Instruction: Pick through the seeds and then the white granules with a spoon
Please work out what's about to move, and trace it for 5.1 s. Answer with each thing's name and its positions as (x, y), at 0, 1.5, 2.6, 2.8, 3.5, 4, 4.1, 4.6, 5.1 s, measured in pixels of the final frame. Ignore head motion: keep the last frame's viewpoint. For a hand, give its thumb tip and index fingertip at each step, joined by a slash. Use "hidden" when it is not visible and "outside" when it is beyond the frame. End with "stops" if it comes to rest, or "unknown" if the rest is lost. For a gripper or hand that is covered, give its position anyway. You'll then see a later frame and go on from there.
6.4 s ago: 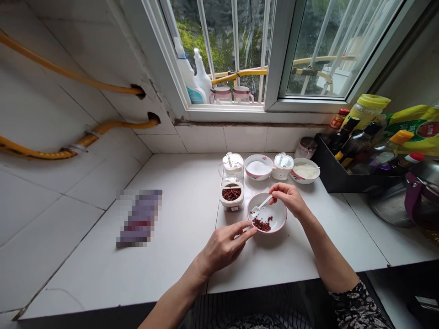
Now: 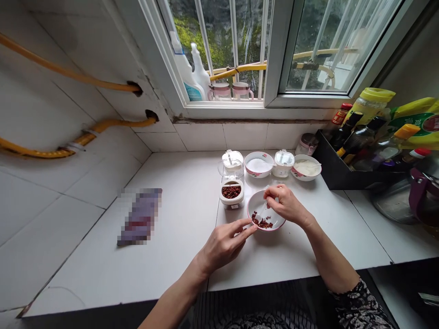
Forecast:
small white plastic spoon: (265, 206) (247, 182) (264, 201) (264, 201) (258, 187) (251, 184) (263, 190) (262, 204) (264, 202)
right hand: (270, 197)/(265, 202) (260, 180)/(257, 180) (274, 190)/(270, 194) (274, 190)/(270, 192) (268, 180)/(267, 181) (266, 185)/(258, 185) (274, 185)/(268, 186) (270, 195)/(264, 199) (272, 192)/(269, 193)

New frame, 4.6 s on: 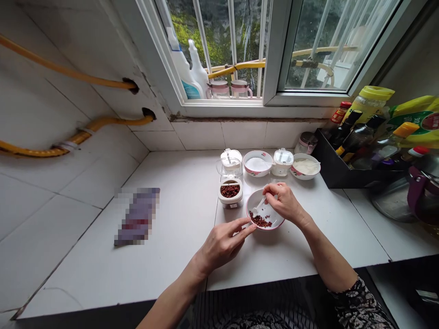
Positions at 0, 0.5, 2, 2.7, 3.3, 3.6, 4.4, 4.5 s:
small white plastic spoon: (261, 203) (263, 201) (272, 198) (267, 203) (267, 203) (267, 202) (248, 183) (259, 185)
right hand: (269, 194)/(264, 198) (271, 191)/(269, 192) (280, 189)/(275, 192) (273, 192)/(270, 197) (274, 191)/(271, 194) (274, 190)/(272, 192) (265, 184)/(257, 186) (275, 181)/(269, 183)

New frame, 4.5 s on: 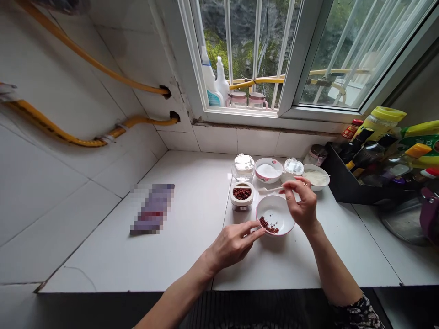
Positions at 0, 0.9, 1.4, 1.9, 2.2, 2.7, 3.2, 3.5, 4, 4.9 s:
small white plastic spoon: (272, 190) (273, 207) (275, 206) (275, 205) (276, 203) (258, 186) (277, 200) (273, 208) (273, 206) (274, 203)
right hand: (286, 188)/(282, 189) (284, 197)/(279, 200) (285, 197)/(280, 199) (285, 196)/(281, 197) (285, 195)/(283, 195) (271, 185)/(266, 184) (289, 191)/(284, 192) (279, 201)/(274, 203) (283, 196)/(279, 198) (283, 194)/(280, 195)

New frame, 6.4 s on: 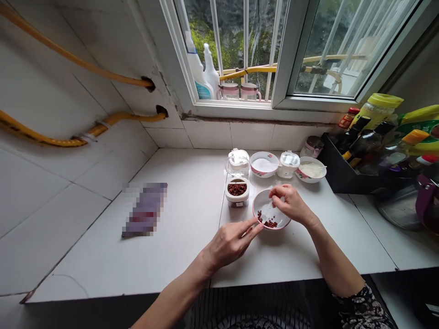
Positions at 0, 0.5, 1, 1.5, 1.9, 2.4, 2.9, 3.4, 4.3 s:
small white plastic spoon: (271, 203) (273, 199) (273, 198) (269, 190) (248, 185) (270, 201) (270, 200) (271, 199) (259, 179)
right hand: (275, 197)/(271, 202) (281, 189)/(279, 190) (281, 188)/(278, 190) (278, 181)/(277, 182) (263, 187)/(254, 188) (277, 193)/(273, 196) (277, 189)/(275, 191) (280, 188)/(277, 189) (272, 176)/(270, 177)

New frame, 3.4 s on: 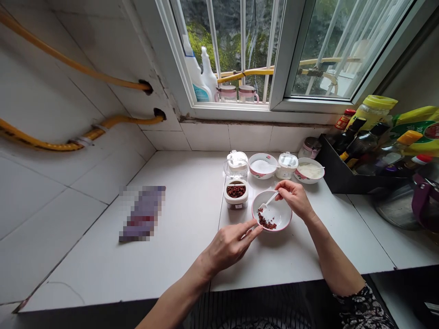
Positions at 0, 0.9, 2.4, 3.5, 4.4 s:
small white plastic spoon: (270, 200) (258, 181) (270, 201) (269, 196) (274, 197)
right hand: (279, 189)/(276, 191) (271, 178)/(269, 178) (278, 190)/(275, 192) (278, 184)/(277, 186) (283, 187)/(278, 189)

